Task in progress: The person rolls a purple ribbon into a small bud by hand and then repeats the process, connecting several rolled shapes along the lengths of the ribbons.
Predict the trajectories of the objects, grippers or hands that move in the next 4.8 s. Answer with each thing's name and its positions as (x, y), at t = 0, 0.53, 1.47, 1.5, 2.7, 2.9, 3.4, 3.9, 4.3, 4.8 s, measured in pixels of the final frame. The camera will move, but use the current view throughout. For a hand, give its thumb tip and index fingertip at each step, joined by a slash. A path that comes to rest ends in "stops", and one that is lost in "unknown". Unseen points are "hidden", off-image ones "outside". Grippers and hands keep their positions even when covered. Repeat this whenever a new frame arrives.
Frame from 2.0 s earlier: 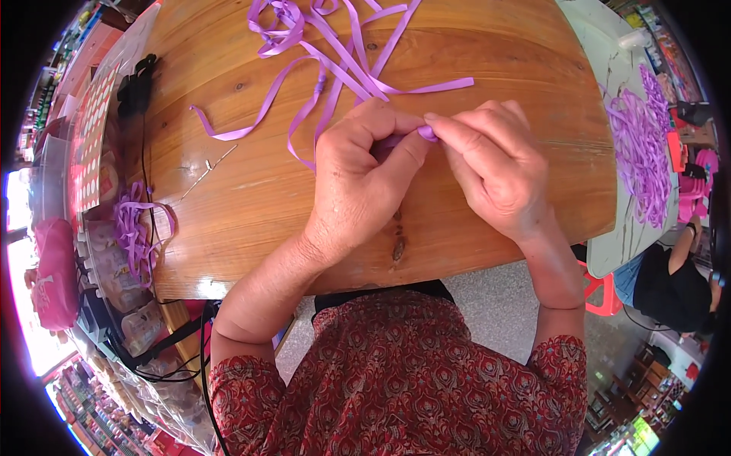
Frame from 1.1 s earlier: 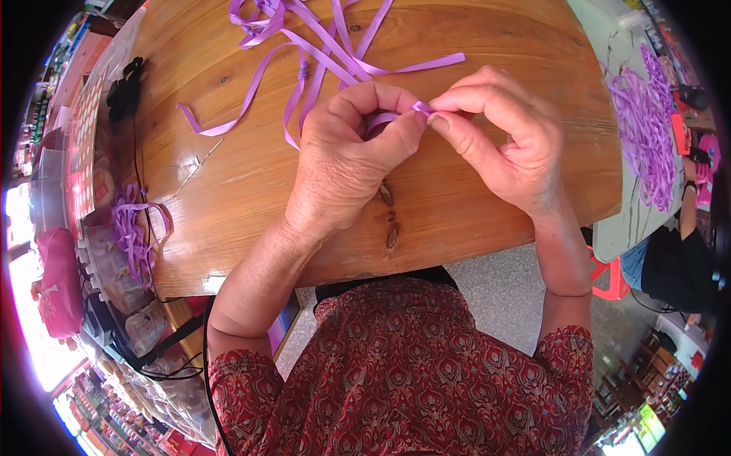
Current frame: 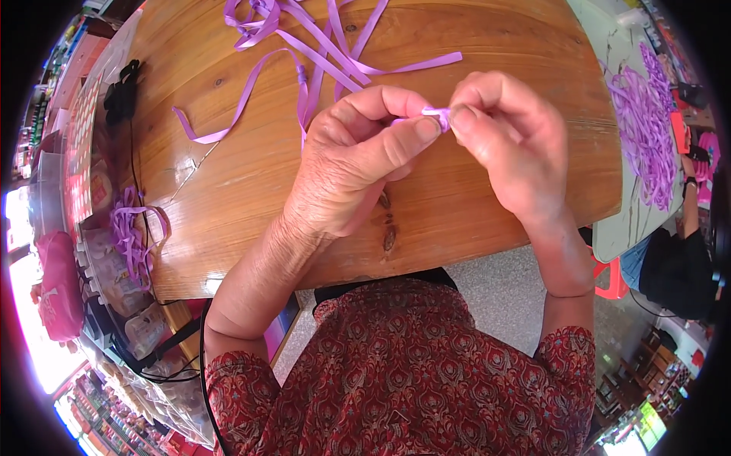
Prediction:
left hand: (424, 128)/(426, 111) (411, 124)/(418, 106) (419, 119)/(429, 104) (418, 119)/(427, 104) (412, 116)/(418, 112) (413, 117)/(415, 112) (397, 104)/(392, 101) (419, 115)/(418, 106) (420, 107)/(418, 99) (424, 115)/(428, 103)
right hand: (457, 120)/(452, 116) (447, 122)/(445, 118) (456, 111)/(451, 106) (456, 111)/(451, 106) (457, 103)/(448, 97) (491, 80)/(465, 72) (445, 118)/(432, 90) (460, 149)/(438, 129) (467, 118)/(430, 77) (433, 120)/(417, 90)

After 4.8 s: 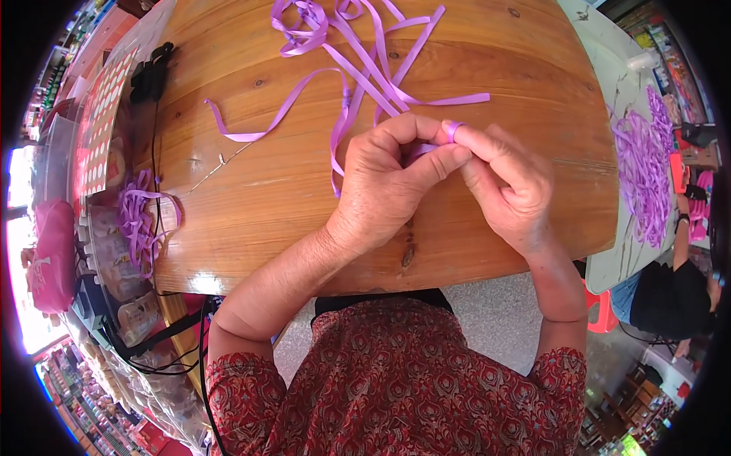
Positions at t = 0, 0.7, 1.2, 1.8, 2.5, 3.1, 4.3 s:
purple ribbon with clasp ends: (346, 103) (348, 102) (347, 103) (353, 103) (356, 102) (359, 102) (373, 128)
left hand: (454, 147)/(459, 138) (445, 143)/(446, 140) (455, 156)/(451, 150) (452, 156)/(458, 145) (457, 167)/(461, 149) (448, 159)/(450, 153) (410, 119)/(409, 117)
right hand: (461, 153)/(453, 126) (466, 153)/(456, 134) (479, 149)/(489, 116) (468, 162)/(469, 140) (485, 155)/(488, 147) (473, 171)/(477, 126) (485, 155)/(495, 126)

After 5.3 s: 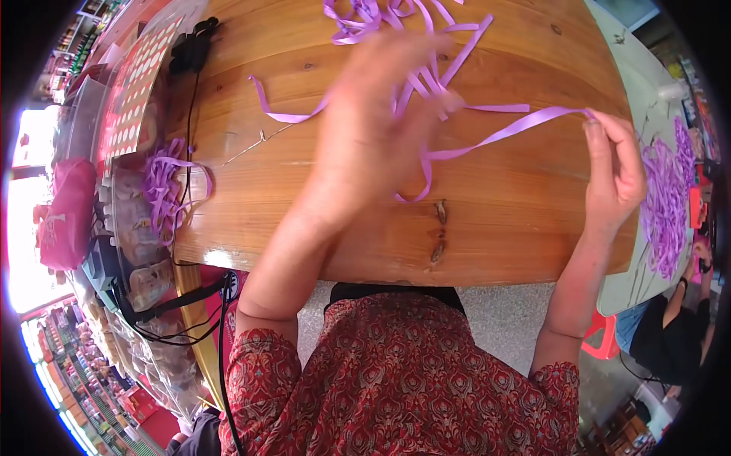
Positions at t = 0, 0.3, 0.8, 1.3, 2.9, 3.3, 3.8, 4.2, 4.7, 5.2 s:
purple ribbon with clasp ends: (440, 155) (411, 136) (411, 92) (452, 204) (483, 144) (458, 181) (514, 199) (523, 197) (514, 189) (501, 183)
left hand: (446, 102)/(447, 60) (366, 96)/(385, 72) (389, 96)/(394, 82) (446, 195)/(452, 175) (236, 131)/(243, 122) (215, 100)/(240, 89) (471, 149)/(485, 128) (505, 179)/(521, 158) (492, 158)/(498, 141) (489, 162)/(493, 140)
right hand: (586, 125)/(588, 114) (572, 111)/(574, 85) (444, 143)/(449, 99) (471, 214)/(468, 194) (670, 224)/(671, 202) (629, 162)/(619, 143) (567, 182)/(571, 148) (545, 190)/(550, 168) (528, 171)/(533, 151) (511, 171)/(520, 148)

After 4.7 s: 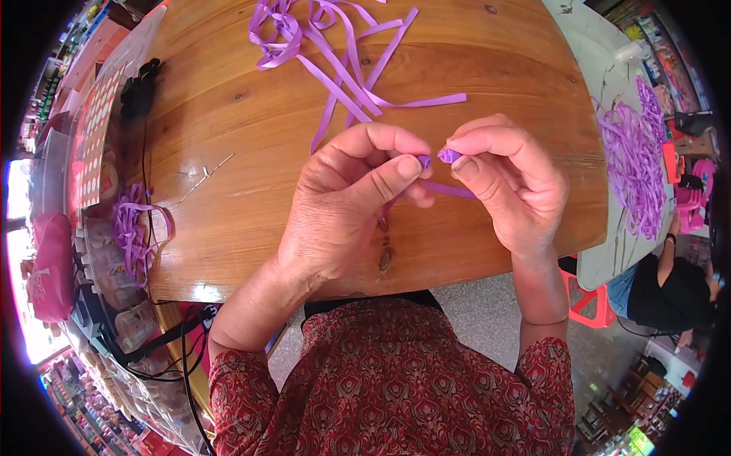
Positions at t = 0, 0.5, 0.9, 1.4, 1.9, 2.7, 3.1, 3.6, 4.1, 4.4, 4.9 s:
purple ribbon with clasp ends: (443, 188) (428, 184) (433, 184) (435, 183) (430, 178) (433, 189) (435, 177) (418, 165) (405, 161) (400, 158) (397, 155)
left hand: (412, 161)/(419, 141) (411, 165)/(413, 141) (414, 175)/(421, 152) (420, 178)/(423, 158) (423, 186)/(425, 173) (423, 204)/(424, 189) (430, 199)/(429, 186) (433, 217)/(433, 204) (435, 226)/(433, 213) (435, 235)/(433, 221) (445, 248)/(433, 223)
right hand: (459, 166)/(458, 145) (439, 169)/(443, 144) (444, 171)/(442, 151) (446, 175)/(449, 154) (444, 180)/(444, 166) (436, 203)/(443, 180) (440, 209)/(452, 174) (442, 219)/(448, 195) (446, 226)/(452, 200) (447, 234)/(451, 209) (446, 241)/(452, 214)

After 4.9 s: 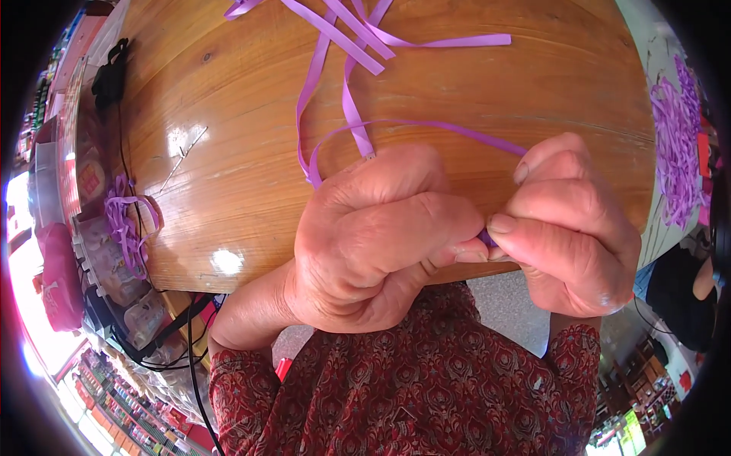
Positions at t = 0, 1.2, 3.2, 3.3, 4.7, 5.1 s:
purple ribbon with clasp ends: (423, 123) (453, 129) (453, 130) (453, 131) (436, 132) (450, 130)
left hand: (487, 267)/(473, 230) (467, 192)/(467, 176) (499, 239)/(501, 222) (496, 233)/(498, 216) (481, 214)/(477, 196) (481, 246)/(475, 227)
right hand: (490, 258)/(507, 231) (483, 209)/(495, 150) (503, 252)/(523, 193) (504, 245)/(521, 187) (487, 218)/(494, 164) (490, 263)/(506, 219)

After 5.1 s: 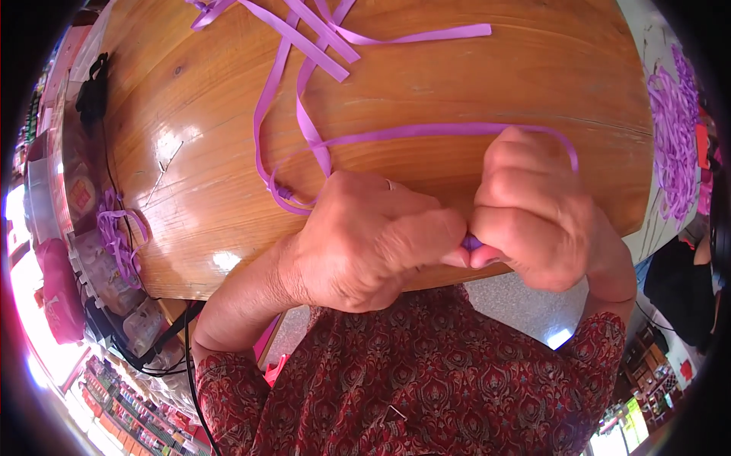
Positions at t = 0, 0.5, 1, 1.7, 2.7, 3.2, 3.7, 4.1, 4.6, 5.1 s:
purple ribbon with clasp ends: (423, 130) (406, 122) (423, 100) (428, 90) (414, 99) (427, 102) (431, 97) (411, 94) (409, 102) (411, 109)
left hand: (460, 253)/(451, 234) (453, 240)/(448, 216) (461, 231)/(449, 204) (454, 247)/(460, 227) (457, 259)/(452, 233) (463, 247)/(457, 220) (451, 243)/(451, 219) (449, 267)/(444, 249) (463, 263)/(458, 230) (465, 240)/(456, 204)
right hand: (469, 272)/(485, 225) (467, 246)/(485, 249) (480, 226)/(494, 173) (485, 225)/(485, 206) (471, 277)/(489, 232) (472, 254)/(484, 185) (471, 229)/(479, 192) (465, 306)/(481, 262) (478, 254)/(494, 249) (507, 181)/(473, 224)

